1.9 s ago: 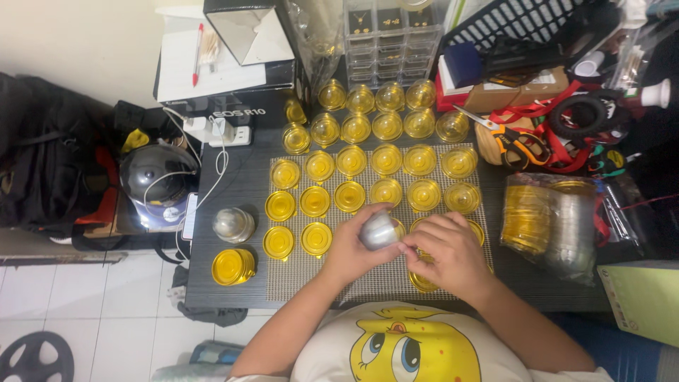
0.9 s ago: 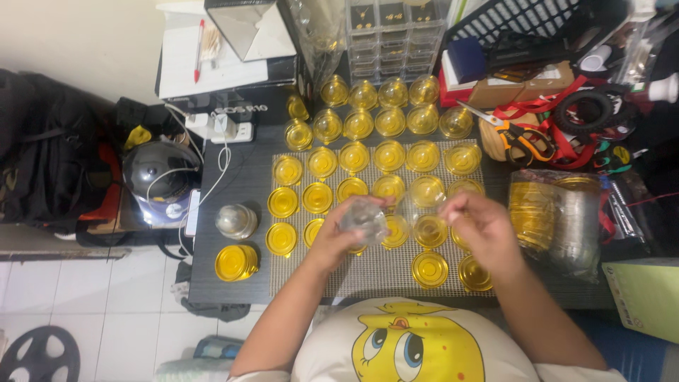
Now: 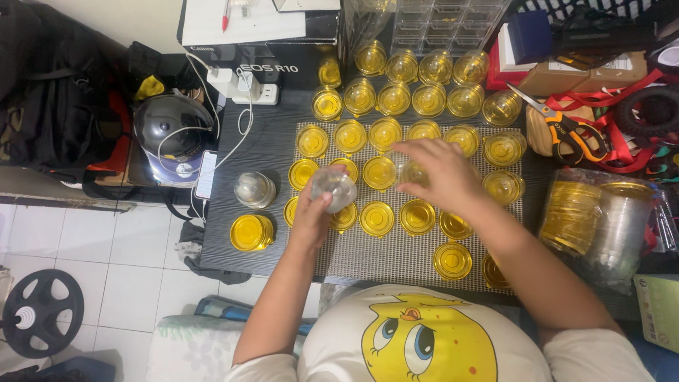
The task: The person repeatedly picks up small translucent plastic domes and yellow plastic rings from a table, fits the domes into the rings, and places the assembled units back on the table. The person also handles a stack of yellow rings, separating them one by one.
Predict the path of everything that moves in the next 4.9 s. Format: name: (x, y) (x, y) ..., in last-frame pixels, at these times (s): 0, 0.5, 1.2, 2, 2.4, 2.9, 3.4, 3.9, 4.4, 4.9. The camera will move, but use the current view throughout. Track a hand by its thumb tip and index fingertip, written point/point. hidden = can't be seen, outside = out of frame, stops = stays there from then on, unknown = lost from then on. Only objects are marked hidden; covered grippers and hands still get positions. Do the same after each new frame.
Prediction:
short stack of clear plastic domes: (333, 190) (332, 192) (356, 200) (362, 198) (365, 201) (361, 196) (329, 201) (287, 193) (314, 194) (348, 196)
clear plastic dome: (406, 170) (380, 173) stops
clear plastic dome: hidden hidden hidden hidden hidden (390, 192) (374, 179) (341, 172) stops
left hand: (328, 194)/(341, 169) (336, 194)/(331, 176) (367, 198)/(365, 182) (380, 207)/(370, 178) (388, 214)/(376, 181) (378, 210)/(375, 176) (303, 207)/(347, 178) (283, 191)/(284, 164) (312, 190)/(310, 177) (349, 194)/(352, 181)
right hand: (397, 190)/(394, 146) (383, 194)/(370, 158) (380, 213)/(375, 208) (386, 217)/(388, 210) (390, 219)/(393, 213) (411, 201)/(412, 196) (393, 164)/(376, 164) (343, 196)/(330, 159) (339, 179)/(332, 156) (368, 210)/(361, 205)

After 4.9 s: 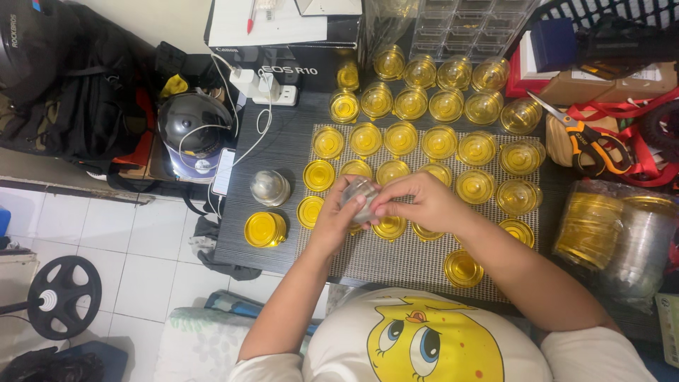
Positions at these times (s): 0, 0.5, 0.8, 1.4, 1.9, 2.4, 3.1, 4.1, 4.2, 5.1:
short stack of clear plastic domes: (361, 199) (369, 203) (368, 199) (365, 198) (315, 208) (298, 213) (316, 216) (285, 201) (284, 201) (275, 201)
clear plastic dome: hidden hidden hidden (390, 197) (362, 190) (360, 268) (340, 292) (318, 189) (318, 187) (320, 176)
left hand: (362, 197)/(365, 185) (370, 196)/(377, 187) (386, 217)/(377, 173) (380, 215)/(376, 174) (292, 221)/(337, 183) (289, 225)/(298, 189) (306, 232)/(320, 188) (273, 212)/(289, 176) (268, 210)/(288, 174) (281, 208)/(268, 176)
right hand: (380, 214)/(374, 209) (388, 218)/(383, 213) (394, 219)/(394, 215) (401, 206)/(404, 201) (381, 172)/(366, 168) (346, 230)/(336, 210) (358, 291)/(329, 301) (324, 208)/(308, 161) (320, 209)/(302, 167) (315, 192)/(311, 160)

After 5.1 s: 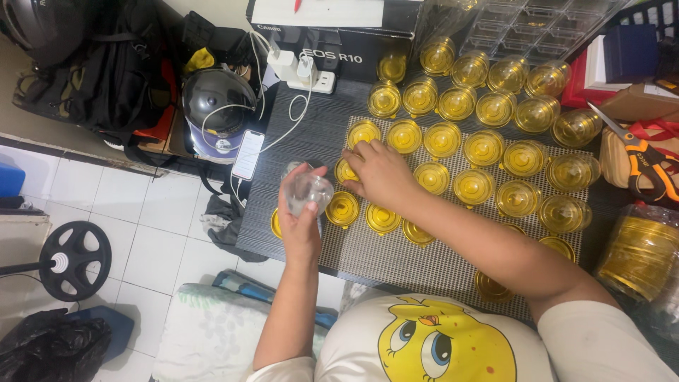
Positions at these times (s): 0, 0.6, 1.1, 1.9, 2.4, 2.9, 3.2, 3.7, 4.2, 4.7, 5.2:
short stack of clear plastic domes: (309, 194) (412, 218) (452, 237) (466, 241) (472, 240) (463, 253) (492, 253) (472, 244) (483, 244) (487, 245) (489, 248)
clear plastic dome: hidden hidden hidden hidden hidden (523, 245) (553, 254) (569, 267) (580, 266) (592, 270) (592, 270)
left hand: (315, 203)/(302, 167) (425, 232)/(421, 197) (464, 246)/(465, 219) (484, 268)/(484, 221) (488, 263)/(486, 218) (447, 256)/(488, 241) (480, 258)/(514, 244) (478, 261)/(489, 233) (489, 254)/(492, 227) (489, 260)/(496, 230) (499, 276)/(504, 233)
right hand: (346, 186)/(345, 153) (436, 243)/(428, 235) (472, 267)/(468, 257) (488, 271)/(493, 261) (495, 263)/(501, 258) (548, 243)/(538, 242) (544, 283)/(578, 232) (548, 286)/(567, 254) (539, 273)/(556, 250) (506, 276)/(500, 269) (508, 280)/(512, 270)

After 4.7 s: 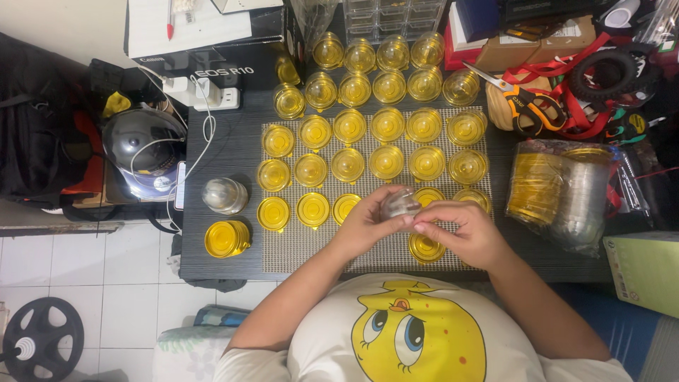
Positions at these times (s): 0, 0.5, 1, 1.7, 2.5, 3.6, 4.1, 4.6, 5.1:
short stack of clear plastic domes: (401, 207) (400, 209) (400, 205) (388, 206) (382, 210) (393, 212) (393, 215) (365, 215) (352, 208)
clear plastic dome: hidden hidden hidden hidden hidden hidden hidden (421, 197) (384, 201)
left hand: (407, 220)/(409, 191) (414, 232)/(412, 192) (413, 228)/(412, 185) (389, 227)/(400, 186) (377, 230)/(389, 183) (399, 222)/(404, 194) (405, 235)/(410, 199) (347, 228)/(382, 207) (332, 215)/(362, 196)
right hand: (421, 230)/(416, 225) (420, 233)/(421, 223) (422, 228)/(424, 222) (459, 205)/(455, 205) (429, 225)/(428, 185) (412, 233)/(405, 228) (413, 236)/(410, 227) (448, 191)/(438, 194) (384, 223)/(380, 184)

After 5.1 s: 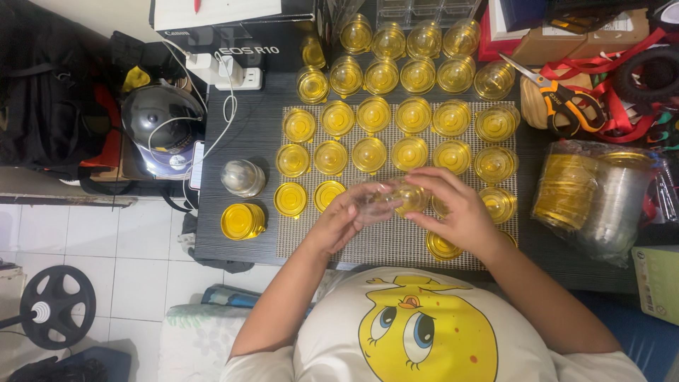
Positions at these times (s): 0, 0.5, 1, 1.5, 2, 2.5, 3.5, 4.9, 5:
tall stack of clear plastic domes: (242, 177) (242, 177) (242, 177) (244, 173) (325, 177) (370, 192) (377, 208) (382, 220) (374, 225)
clear plastic dome: (410, 196) (407, 197) (405, 196) (396, 197) stops
left hand: (354, 207)/(384, 190) (372, 227)/(368, 181) (372, 226)/(377, 167) (265, 186)/(231, 147) (339, 203)/(312, 160) (374, 210)/(364, 169) (386, 212)/(391, 187) (368, 230)/(397, 199) (348, 226)/(396, 205)
right hand: (406, 218)/(405, 178) (410, 217)/(400, 186) (404, 219)/(399, 185) (380, 213)/(372, 186) (365, 226)/(372, 154) (388, 225)/(398, 170) (401, 224)/(397, 220) (461, 203)/(457, 207) (456, 189)/(446, 196)

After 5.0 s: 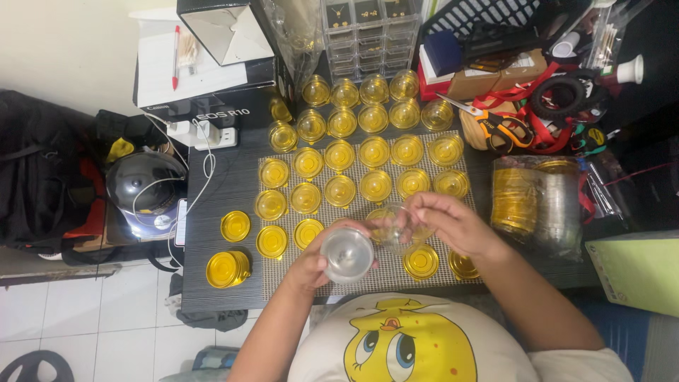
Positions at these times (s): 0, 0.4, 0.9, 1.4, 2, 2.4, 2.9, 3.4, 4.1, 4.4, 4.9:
tall stack of clear plastic domes: (346, 255) (322, 241) (283, 232) (254, 229) (283, 238) (298, 246) (299, 247) (297, 243) (297, 236) (301, 235) (310, 247)
clear plastic dome: (397, 226) (374, 217) (343, 230) (309, 231) (305, 236) hidden hidden hidden hidden hidden hidden
left hand: (322, 258)/(365, 234) (293, 247)/(344, 211) (271, 231)/(282, 204) (244, 228)/(241, 205) (283, 232)/(280, 214) (301, 238)/(306, 223) (306, 248)/(309, 224) (312, 249)/(309, 214) (311, 248)/(306, 213) (315, 249)/(311, 215) (310, 241)/(330, 225)
right hand: (418, 214)/(410, 221) (377, 247)/(372, 185) (353, 250)/(339, 213) (319, 251)/(298, 224) (305, 232)/(300, 223) (316, 247)/(311, 248) (323, 253)/(317, 248) (320, 246)/(317, 241) (323, 243)/(321, 237) (327, 243)/(323, 239) (334, 247)/(329, 247)

